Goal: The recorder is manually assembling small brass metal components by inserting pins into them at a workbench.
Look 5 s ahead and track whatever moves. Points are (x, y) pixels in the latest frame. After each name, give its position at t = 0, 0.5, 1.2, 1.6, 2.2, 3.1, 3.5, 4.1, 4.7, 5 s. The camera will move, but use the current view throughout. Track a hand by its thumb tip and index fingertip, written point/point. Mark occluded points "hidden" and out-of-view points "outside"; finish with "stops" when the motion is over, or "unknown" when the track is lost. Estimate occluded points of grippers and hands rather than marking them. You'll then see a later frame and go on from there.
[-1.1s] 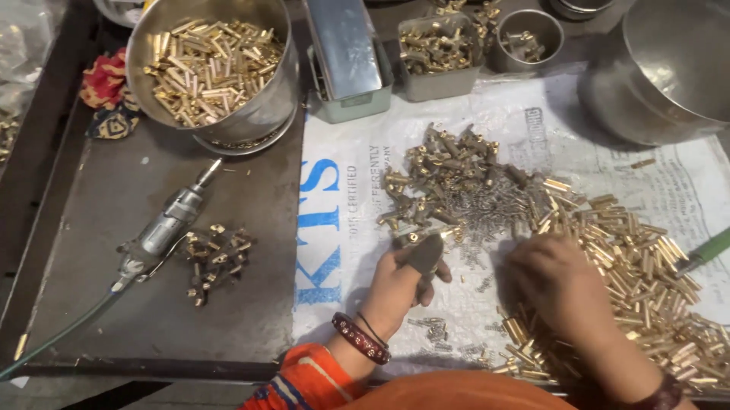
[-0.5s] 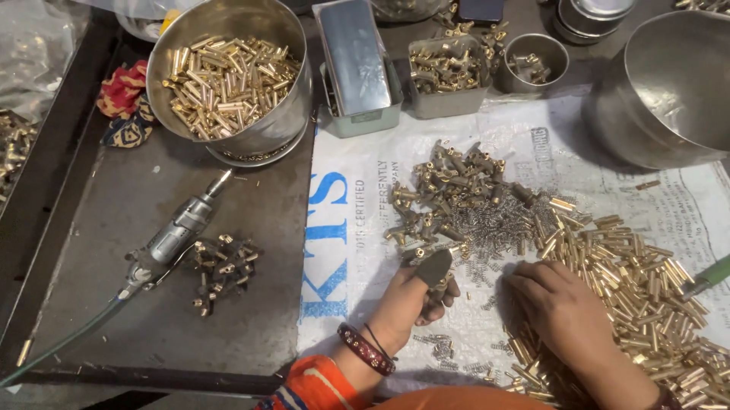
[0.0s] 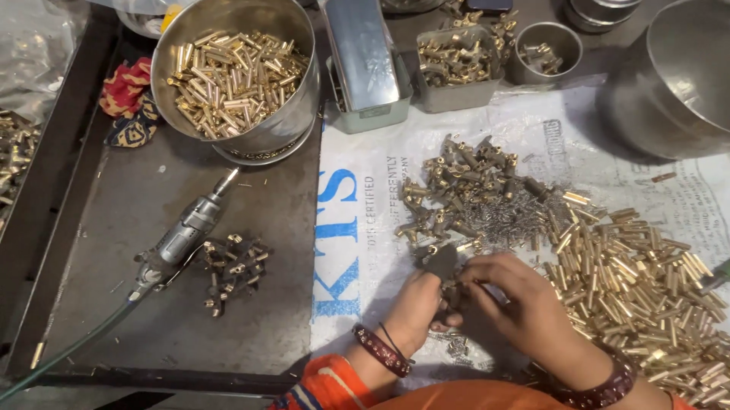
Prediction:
small brass component: (449, 292) (449, 312) hidden hidden hidden hidden hidden hidden hidden hidden
dark brass-tipped component: (535, 187) (535, 187) (535, 187) (524, 214) (495, 241) (456, 279) (463, 287) (477, 299) (470, 298) (467, 295)
left hand: (442, 265)/(459, 284) (452, 279)/(468, 288) (458, 291)/(478, 286) (481, 292)/(479, 269) (452, 279)/(468, 266) (459, 295)/(465, 266) (482, 307)/(471, 255) (482, 317)/(496, 299) (474, 317)/(486, 300) (468, 319)/(476, 308)
right hand: (476, 290)/(471, 274) (471, 302)/(477, 284) (537, 197)/(545, 170) (550, 220)/(553, 192) (522, 272)/(532, 264) (495, 286)/(486, 275) (492, 285)/(489, 272) (560, 255)/(561, 235) (497, 284)/(484, 265) (495, 285)/(488, 274)

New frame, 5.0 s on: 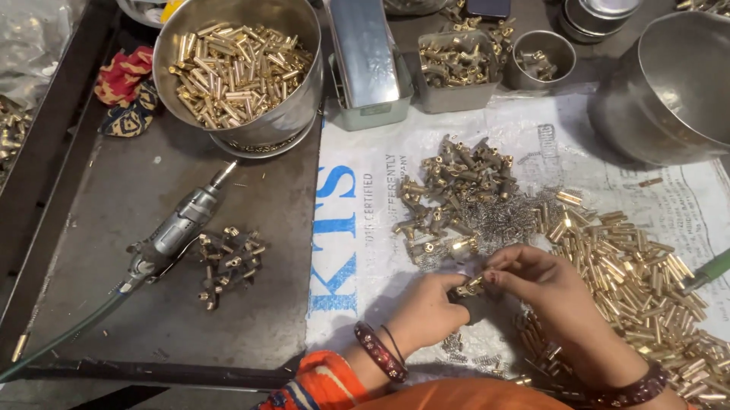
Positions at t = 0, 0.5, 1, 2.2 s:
dark brass-tipped component: (469, 287) (475, 295) (443, 277) (446, 287)
left hand: (470, 310)/(477, 300) (467, 318)/(483, 304) (449, 255)/(462, 278) (442, 269)/(458, 274)
right hand: (496, 277)/(490, 267) (494, 288)/(488, 273) (485, 272)/(476, 258) (468, 292)/(470, 280)

